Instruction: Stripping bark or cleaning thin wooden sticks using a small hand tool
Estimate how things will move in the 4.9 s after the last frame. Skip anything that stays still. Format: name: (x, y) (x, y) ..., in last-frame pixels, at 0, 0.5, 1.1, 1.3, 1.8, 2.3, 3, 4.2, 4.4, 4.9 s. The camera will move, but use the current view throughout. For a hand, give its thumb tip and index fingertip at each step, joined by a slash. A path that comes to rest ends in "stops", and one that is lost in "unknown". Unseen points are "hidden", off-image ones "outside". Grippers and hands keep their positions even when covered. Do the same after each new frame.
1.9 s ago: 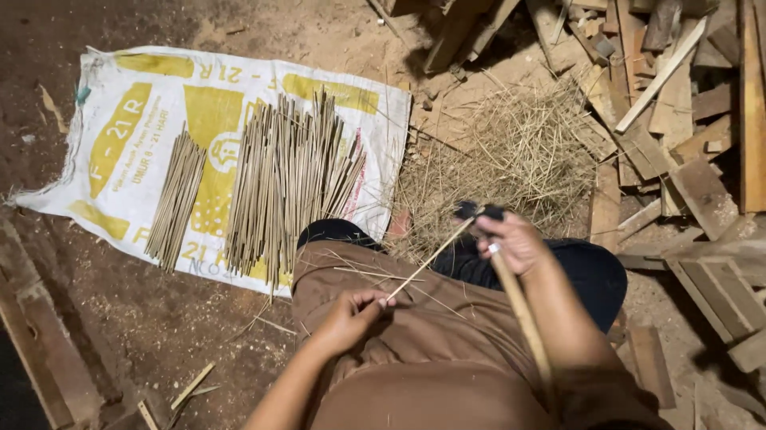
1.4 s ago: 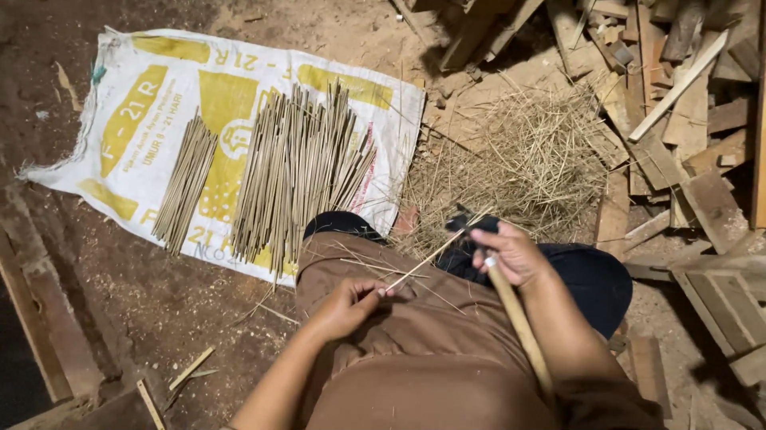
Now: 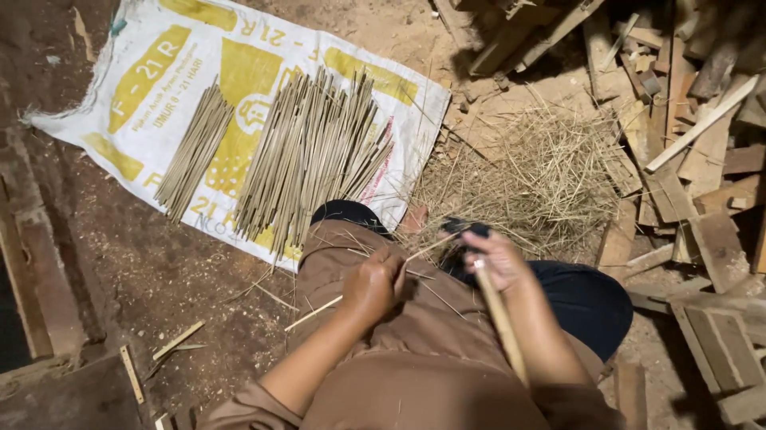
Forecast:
knife with long wooden handle: (493, 301) (503, 300) (520, 302) (487, 297) (362, 230) (338, 172) (369, 169) (518, 297) (502, 308) (575, 309)
thin wooden stick: (373, 279) (372, 279) (373, 282) (360, 285) (273, 266) (239, 178) hidden hidden hidden hidden
thin wooden stick: hidden hidden hidden hidden hidden hidden hidden (443, 238) (469, 222) (478, 242)
left hand: (404, 270)/(398, 272) (400, 272)/(393, 274) (394, 280)/(388, 280) (381, 279)/(378, 274) (282, 254)/(284, 252) (202, 226)/(199, 226) (188, 209)/(191, 223) (406, 270)/(408, 264) (411, 267)/(411, 261) (413, 287)/(416, 281)
right hand: (464, 236)/(471, 235) (474, 230)/(474, 225) (492, 223)/(493, 224) (450, 232)/(454, 228) (311, 197)/(314, 193) (278, 133)/(281, 131) (326, 139)/(350, 134) (496, 220)/(499, 217) (469, 237)/(475, 236) (561, 199)/(562, 196)

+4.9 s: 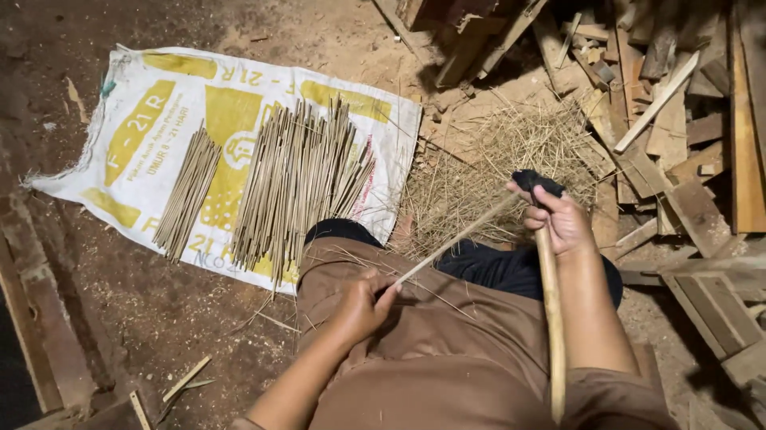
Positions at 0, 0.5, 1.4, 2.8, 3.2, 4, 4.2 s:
knife with long wooden handle: (551, 287) (559, 286) (529, 283) (528, 283) (483, 306) (532, 291) (466, 319)
thin wooden stick: (455, 239) (449, 251) (432, 249) (433, 244) (434, 236) (432, 249) (435, 245)
left hand: (400, 289)/(403, 284) (388, 300)/(392, 299) (388, 295)/(384, 296) (389, 297)/(394, 293) (401, 287)/(407, 282) (392, 299)/(392, 294) (399, 289)/(400, 288)
right hand: (520, 187)/(522, 184) (538, 192)/(539, 186) (494, 200)/(498, 197) (496, 193)/(503, 191) (435, 239)/(442, 236) (494, 204)/(496, 205) (423, 261)/(429, 260)

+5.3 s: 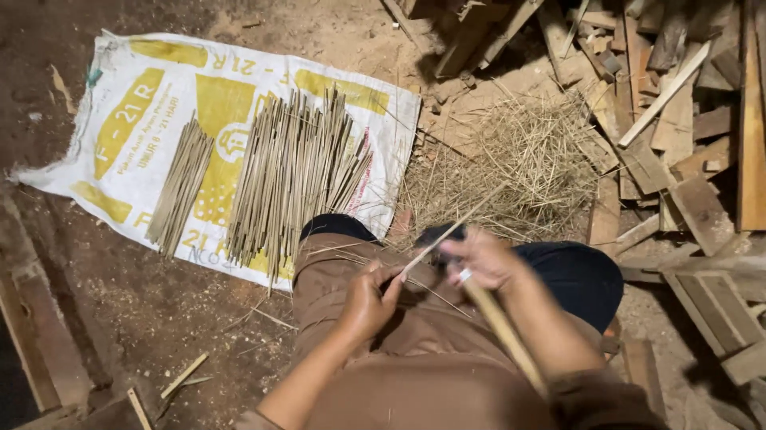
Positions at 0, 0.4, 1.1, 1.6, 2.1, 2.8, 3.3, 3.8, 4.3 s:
knife with long wooden handle: (488, 307) (525, 292) (543, 288) (470, 307) (467, 313) (521, 297) (538, 289) (521, 296) (499, 294)
thin wooden stick: (448, 233) (445, 245) (450, 238) (456, 225) (454, 235) (437, 246) (434, 253) (427, 252) (421, 251)
left hand: (401, 279)/(404, 271) (395, 286)/(396, 279) (407, 283)/(412, 277) (410, 272)/(411, 267) (405, 281)/(408, 275) (396, 284)/(400, 280) (393, 290)/(392, 285) (388, 287)/(385, 285) (395, 277)/(390, 275)
right hand: (445, 233)/(457, 237) (498, 208)/(494, 200) (508, 189)/(508, 187) (440, 238)/(450, 241) (443, 244)/(446, 246) (483, 211)/(488, 209) (505, 195)/(511, 197) (490, 210)/(491, 207) (462, 226)/(467, 221)

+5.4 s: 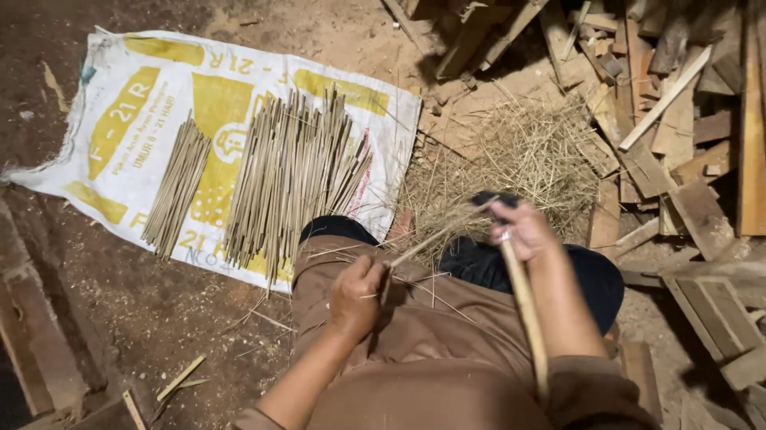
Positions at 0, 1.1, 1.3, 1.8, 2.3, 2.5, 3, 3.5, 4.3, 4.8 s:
knife with long wooden handle: (523, 291) (483, 310) (554, 296) (521, 308) (525, 311) (527, 315) (534, 304) (540, 302) (466, 326) (582, 277)
thin wooden stick: (403, 257) (366, 299) (411, 249) (355, 251) (437, 242) (449, 243) (449, 241) (454, 241) (457, 233) (441, 247)
left hand: (389, 274)/(381, 278) (408, 276)/(407, 270) (400, 262)/(400, 263) (364, 249)/(366, 254) (333, 258)/(343, 240) (386, 285)/(385, 257) (396, 285)/(391, 286) (400, 288)/(395, 289) (402, 291)/(399, 294) (394, 298)/(396, 288)
right hand: (489, 207)/(492, 206) (442, 246)/(443, 242) (539, 205)/(538, 207) (500, 227)/(494, 227) (499, 227)/(498, 226) (498, 225)/(499, 225) (499, 210)/(502, 207) (503, 212)/(504, 211) (436, 260)/(441, 253) (575, 186)/(567, 186)

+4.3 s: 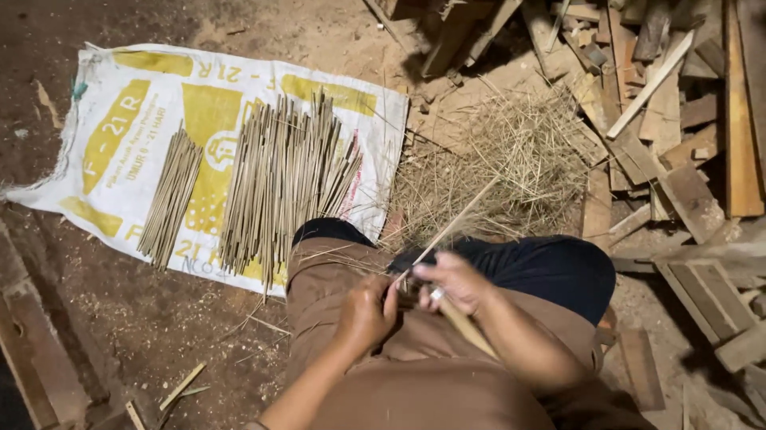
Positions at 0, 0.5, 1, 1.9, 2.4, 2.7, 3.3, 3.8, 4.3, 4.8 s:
knife with long wooden handle: (460, 320) (573, 266) (556, 279) (493, 306) (509, 296) (499, 301) (513, 290) (455, 316) (465, 313) (521, 286)
thin wooden stick: (446, 228) (431, 243) (446, 242) (438, 241) (441, 240) (435, 240) (448, 232) (450, 225) (446, 229) (445, 236)
left hand: (394, 288)/(392, 291) (386, 295)/(388, 286) (391, 293)/(395, 301) (387, 297)/(403, 282) (390, 294)/(408, 287) (390, 287)/(398, 284) (390, 295)/(399, 296) (401, 274)/(402, 271) (398, 277)/(397, 275) (394, 279)/(388, 282)
right hand: (427, 256)/(433, 249) (560, 175)/(554, 176) (526, 182)/(516, 180) (449, 240)/(455, 237) (465, 219)/(456, 218) (459, 229)/(466, 232) (482, 212)/(483, 209) (419, 258)/(427, 247) (436, 252)/(441, 250) (484, 205)/(490, 207)

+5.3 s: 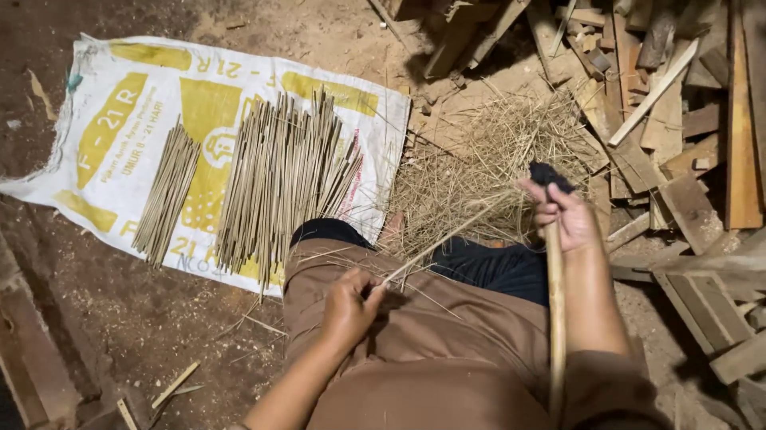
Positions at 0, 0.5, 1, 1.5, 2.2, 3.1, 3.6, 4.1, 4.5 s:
knife with long wooden handle: (555, 281) (538, 294) (520, 294) (481, 307) (498, 295) (466, 323) (506, 305) (469, 309) (518, 300)
thin wooden stick: (433, 247) (439, 247) (436, 242) (399, 259) (370, 294) (400, 289) (328, 243) (370, 270) (443, 248)
left hand: (386, 293)/(378, 293) (382, 290)/(373, 290) (374, 281)/(369, 289) (374, 274)/(368, 282) (399, 276)/(395, 281) (409, 287)/(415, 294) (328, 243)/(340, 245) (385, 265)/(385, 260) (378, 285)/(387, 274)
right hand: (534, 193)/(535, 195) (505, 199)/(508, 198) (487, 218)/(484, 211) (440, 243)/(441, 235) (465, 223)/(467, 219) (433, 260)/(439, 252) (483, 235)/(477, 229) (456, 218)/(410, 242) (489, 225)/(487, 215)

